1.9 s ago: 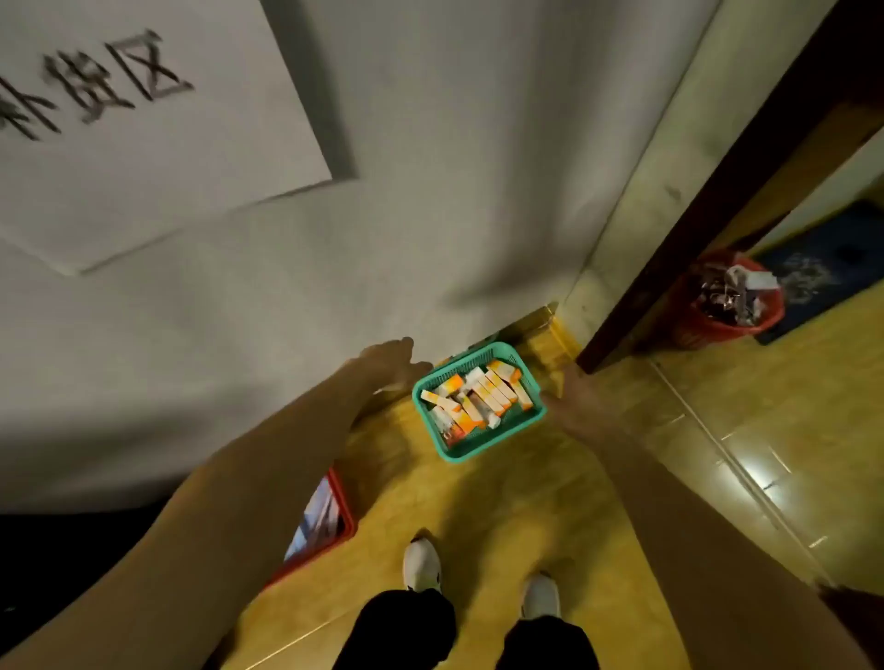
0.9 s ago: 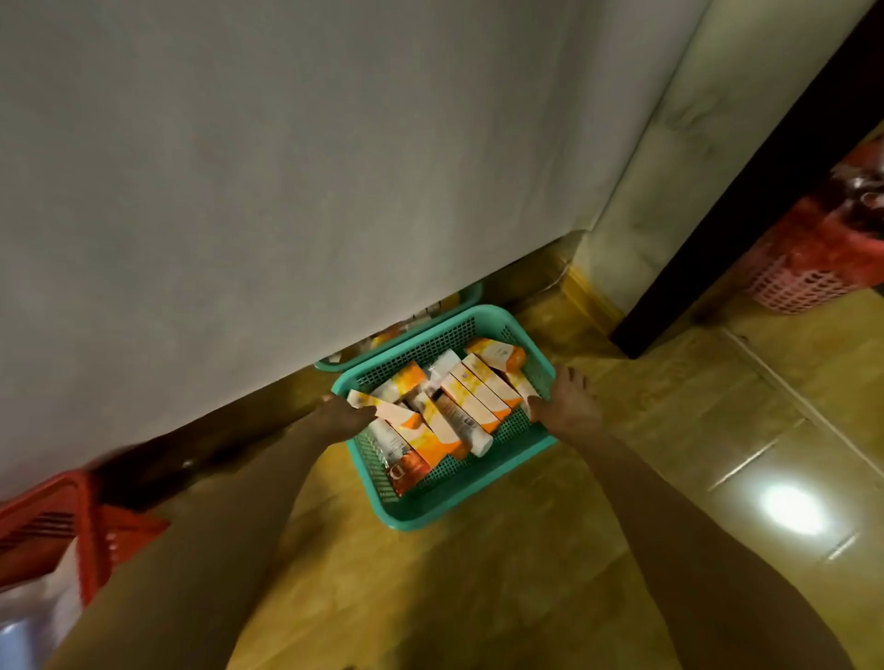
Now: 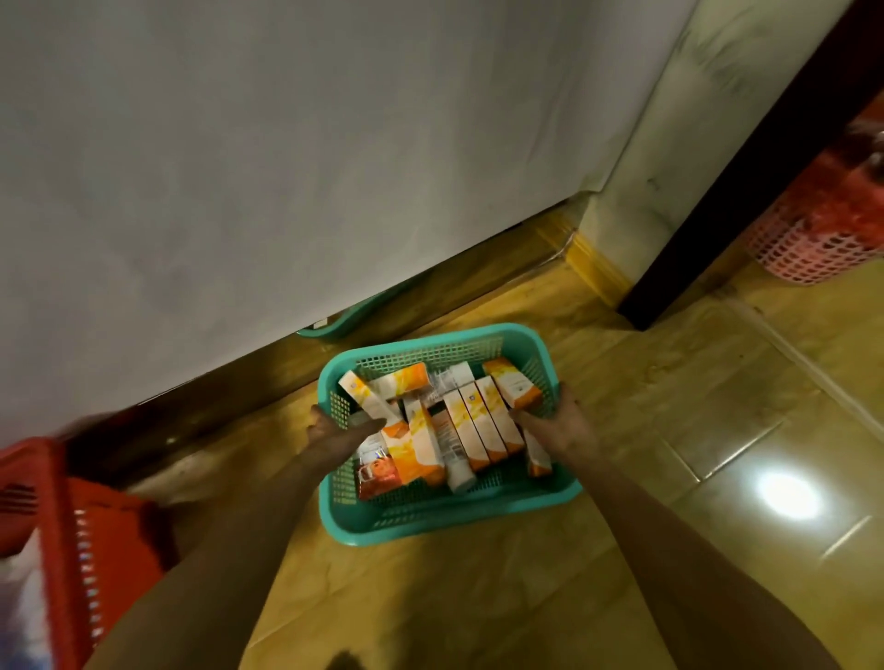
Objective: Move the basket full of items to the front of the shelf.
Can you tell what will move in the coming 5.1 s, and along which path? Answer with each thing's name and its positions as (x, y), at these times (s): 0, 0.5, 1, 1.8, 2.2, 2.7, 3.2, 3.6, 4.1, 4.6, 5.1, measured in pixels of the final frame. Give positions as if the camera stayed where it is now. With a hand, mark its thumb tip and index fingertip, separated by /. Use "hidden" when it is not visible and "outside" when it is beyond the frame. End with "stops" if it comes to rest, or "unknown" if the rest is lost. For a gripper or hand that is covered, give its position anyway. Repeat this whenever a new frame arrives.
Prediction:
green plastic basket: (447, 434) (452, 452) hidden hidden hidden hidden hidden hidden hidden hidden hidden
left hand: (389, 418)/(331, 412) (378, 402)/(281, 409) (216, 147)/(156, 301) unknown
right hand: (508, 409)/(553, 388) (544, 436)/(613, 415) outside unknown

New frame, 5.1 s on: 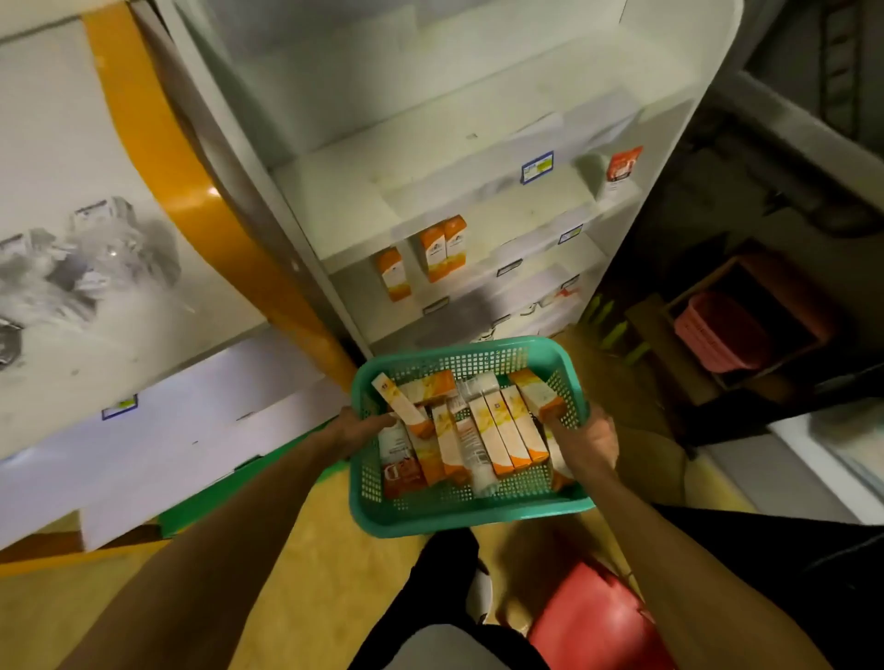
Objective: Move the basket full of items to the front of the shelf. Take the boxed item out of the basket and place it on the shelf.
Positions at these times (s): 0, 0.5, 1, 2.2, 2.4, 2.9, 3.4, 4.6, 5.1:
green plastic basket: (470, 437) (513, 348) (556, 355) (534, 405) (533, 409) (534, 411) (537, 419) stops
orange and white box: (401, 405) (401, 405) (401, 405) (401, 405) (401, 405) (401, 405) (474, 403) (499, 357) (508, 331)
orange and white box: (537, 395) (537, 395) (537, 395) (537, 395) (537, 395) (537, 395) (544, 390) (547, 358) (555, 346)
left hand: (394, 415)/(380, 427) (439, 367)/(434, 362) (498, 380)/(479, 389) (482, 422)/(477, 428) (484, 420)/(477, 423) (487, 398)/(470, 392) (502, 403)/(472, 399) (501, 369)/(495, 360) (505, 347)/(498, 333)
right hand: (545, 410)/(584, 405) (563, 357)/(597, 350) (583, 352)/(598, 359) (556, 392)/(559, 387) (557, 400)/(555, 393) (556, 398)/(555, 393) (543, 400)/(549, 390) (554, 356)/(553, 334) (561, 327)/(557, 311)

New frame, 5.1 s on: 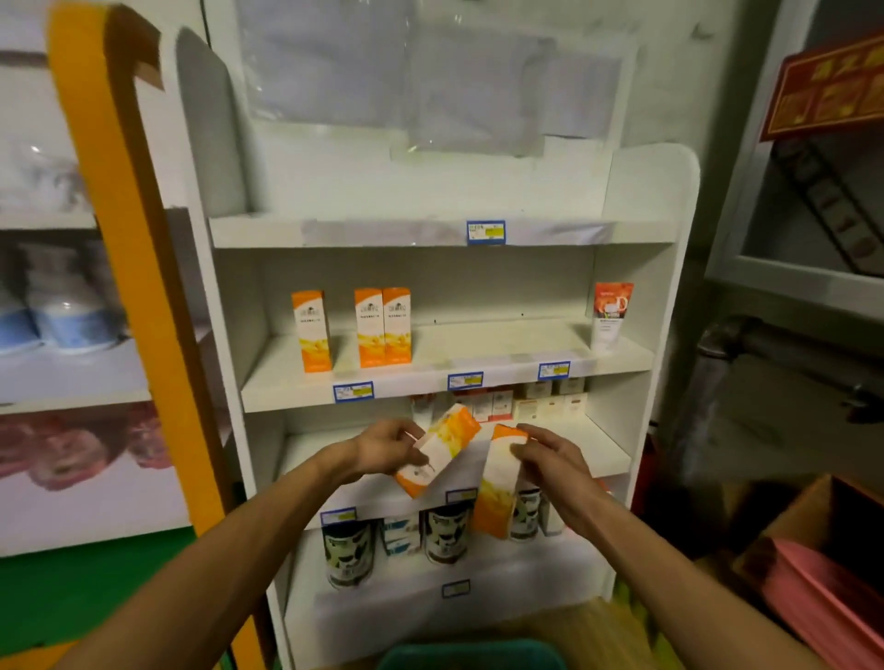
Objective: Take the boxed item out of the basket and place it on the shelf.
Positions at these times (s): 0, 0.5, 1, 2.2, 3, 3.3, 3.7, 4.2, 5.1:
orange and white box: (438, 449) (416, 367) (445, 318) stops
orange and white box: (500, 479) (487, 383) (487, 334) (478, 324) stops
left hand: (421, 463)/(421, 445) (425, 353)/(409, 324) (459, 308)/(447, 281) (461, 301)/(454, 297) (472, 407)/(476, 376) (467, 560)/(463, 540) outside outside outside
right hand: (512, 449)/(512, 429) (495, 356)/(503, 336) (491, 310)/(498, 290) (482, 319)/(485, 294) (508, 421)/(528, 381) (518, 565)/(531, 520) outside outside outside

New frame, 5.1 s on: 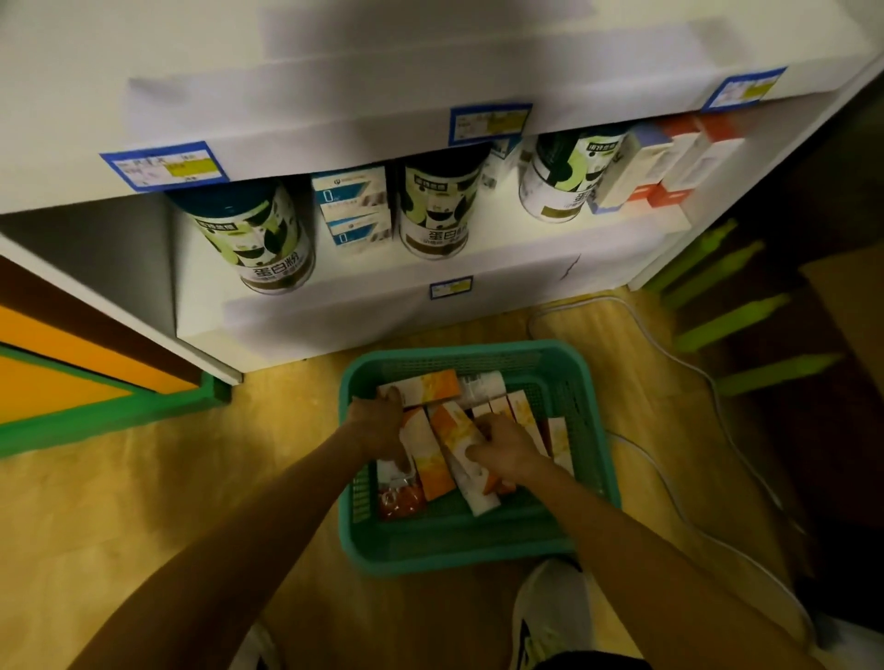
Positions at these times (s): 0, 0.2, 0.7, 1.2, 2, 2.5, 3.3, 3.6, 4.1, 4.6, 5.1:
orange and white box: (463, 445) (463, 423) (500, 381) (629, 245) hidden hidden hidden hidden hidden hidden hidden
red and white tube: (398, 486) (391, 462) (399, 416) (544, 227) hidden hidden hidden hidden hidden hidden hidden
left hand: (414, 466)/(394, 399) (409, 458)/(394, 418) (395, 365)/(368, 367) (465, 247)/(454, 219) unknown
right hand: (470, 449)/(470, 429) (472, 438)/(473, 407) (509, 404)/(514, 355) (650, 289)/(657, 223) unknown

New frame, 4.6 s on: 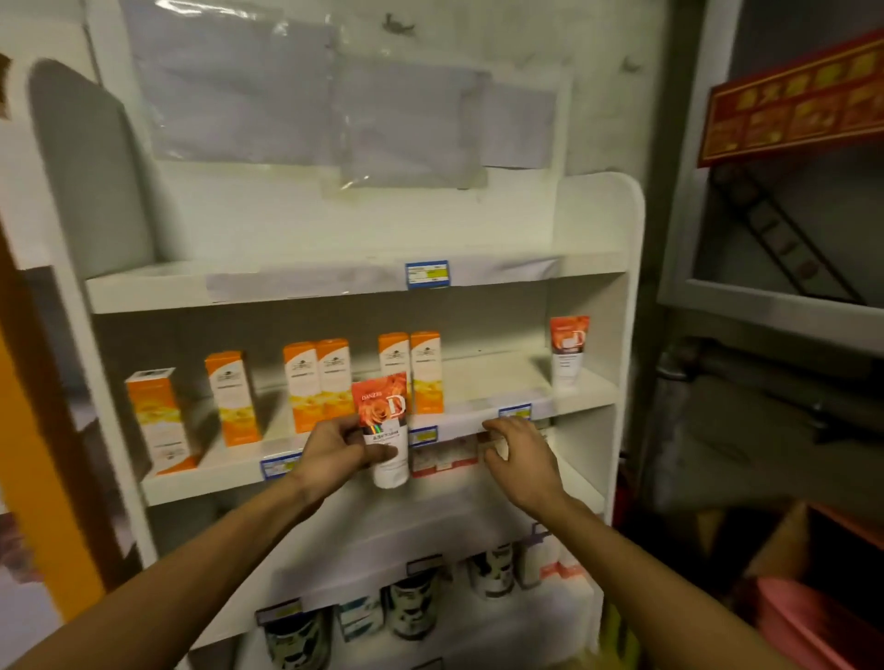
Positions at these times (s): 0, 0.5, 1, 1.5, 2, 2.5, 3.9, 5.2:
red and white tube: (384, 430) (511, 366) (524, 357) (533, 352) stops
left hand: (390, 456)/(388, 427) (514, 390)/(507, 368) (526, 376)/(518, 357) (537, 372)/(529, 353) (536, 369)/(503, 350) (526, 509)/(515, 462) outside outside
right hand: (486, 447)/(486, 423) (566, 409)/(577, 386) (566, 391)/(586, 366) (565, 379)/(574, 366) (565, 390)/(581, 375) (551, 497)/(574, 474) outside outside

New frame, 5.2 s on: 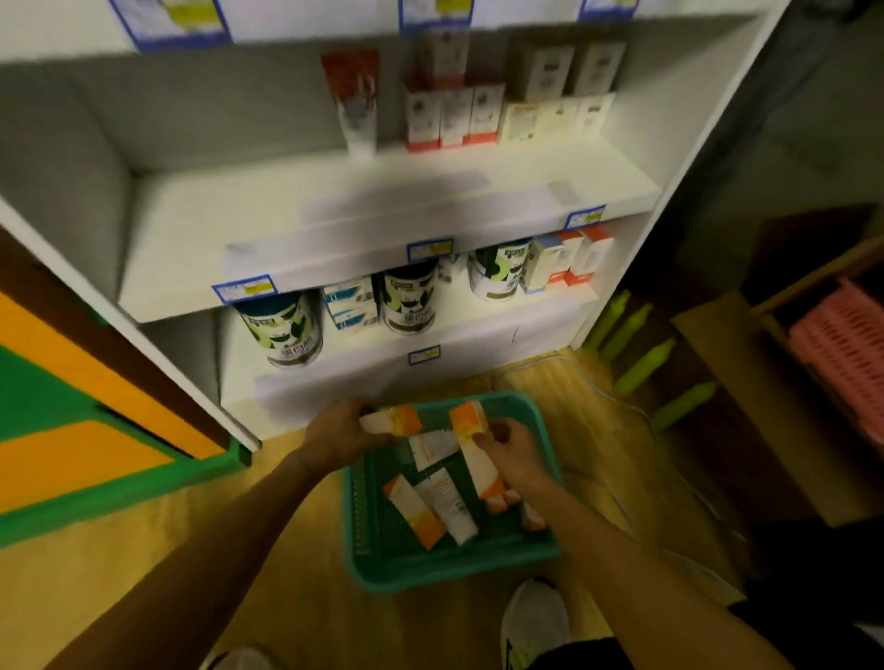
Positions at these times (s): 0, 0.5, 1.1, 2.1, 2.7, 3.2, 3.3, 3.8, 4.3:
orange and white box: (391, 421) (354, 348) (215, 33) outside outside outside stops
orange and white box: (477, 449) (460, 352) (433, 162) outside outside outside stops
left hand: (398, 438)/(380, 417) (365, 345)/(346, 285) (222, 0)/outside outside outside outside outside outside (174, 15)/outside
right hand: (477, 435)/(484, 430) (466, 349)/(477, 332) (423, 106)/(469, 53) outside outside outside outside outside (375, 61)/outside

